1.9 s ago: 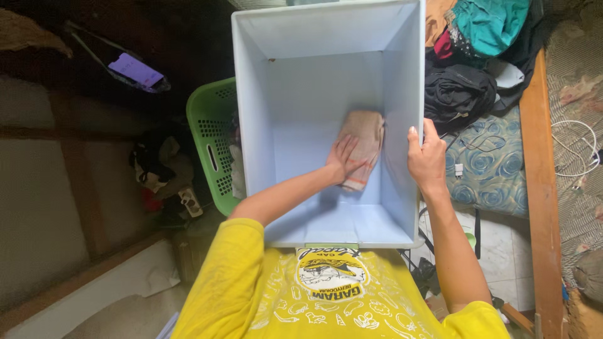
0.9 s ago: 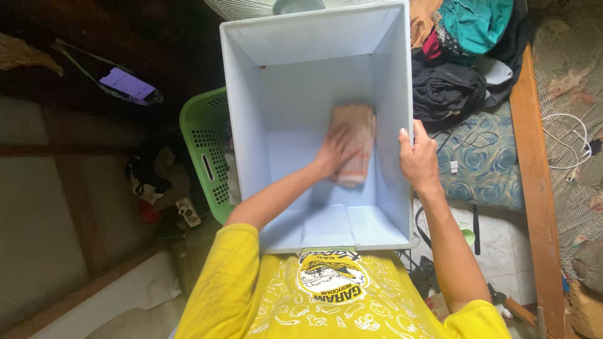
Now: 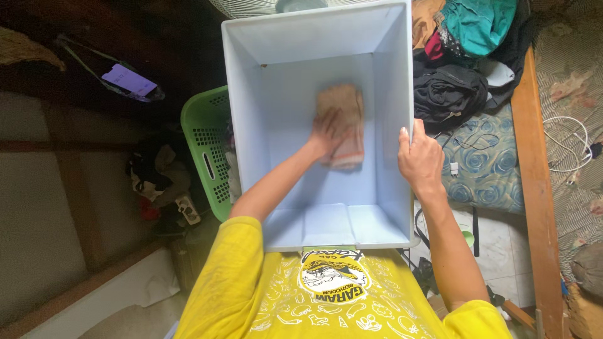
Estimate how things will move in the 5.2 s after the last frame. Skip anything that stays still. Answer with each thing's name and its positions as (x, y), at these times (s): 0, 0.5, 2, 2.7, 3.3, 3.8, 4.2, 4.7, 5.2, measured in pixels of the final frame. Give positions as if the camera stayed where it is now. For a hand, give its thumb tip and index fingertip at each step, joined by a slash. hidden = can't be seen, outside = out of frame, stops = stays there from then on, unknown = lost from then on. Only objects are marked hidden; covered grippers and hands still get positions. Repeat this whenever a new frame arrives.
beige cloth with orange stripes: (340, 126) (349, 140) (349, 99) (340, 161) (296, 128) (298, 147) (312, 101) (346, 164) (287, 125)
left hand: (332, 158)/(352, 129) (334, 167)/(355, 145) (334, 141)/(359, 104) (322, 184)/(341, 165) (309, 167)/(304, 130) (317, 180)/(314, 152) (320, 131)/(323, 104) (334, 188)/(348, 169) (289, 160)/(296, 126)

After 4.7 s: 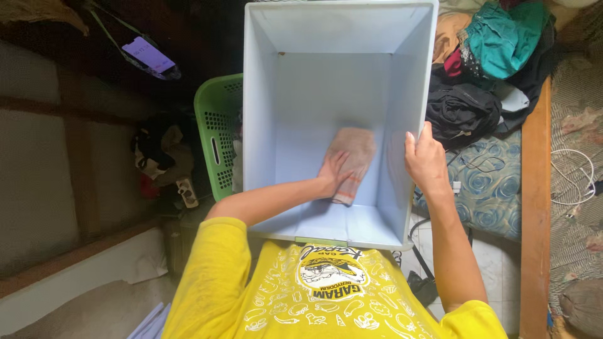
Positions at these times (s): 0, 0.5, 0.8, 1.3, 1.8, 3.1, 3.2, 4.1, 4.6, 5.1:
light blue plastic drawer bin: (334, 126) (329, 129) (344, 128) (342, 128) (344, 127) (315, 146) (308, 142) (316, 126) (299, 128) (316, 134)
beige cloth with orange stripes: (349, 165) (296, 118) (313, 113) (367, 124) (331, 145) (179, 170) (185, 173) (238, 177) hidden hidden
left hand: (334, 187)/(350, 170) (294, 153)/(305, 121) (319, 148)/(328, 115) (362, 145)/(380, 125) (325, 168)/(340, 145) (192, 198)/(177, 191) (206, 194)/(196, 191) (240, 214)/(245, 199) (217, 172)/(214, 157) (237, 160)/(231, 154)
right hand: (409, 134)/(417, 126) (410, 128)/(412, 123) (424, 134)/(425, 128) (423, 133)/(425, 129) (422, 132)/(425, 128) (260, 203)/(263, 163) (253, 207)/(256, 167) (266, 202)/(278, 171) (311, 185)/(316, 158) (392, 166)/(398, 170)

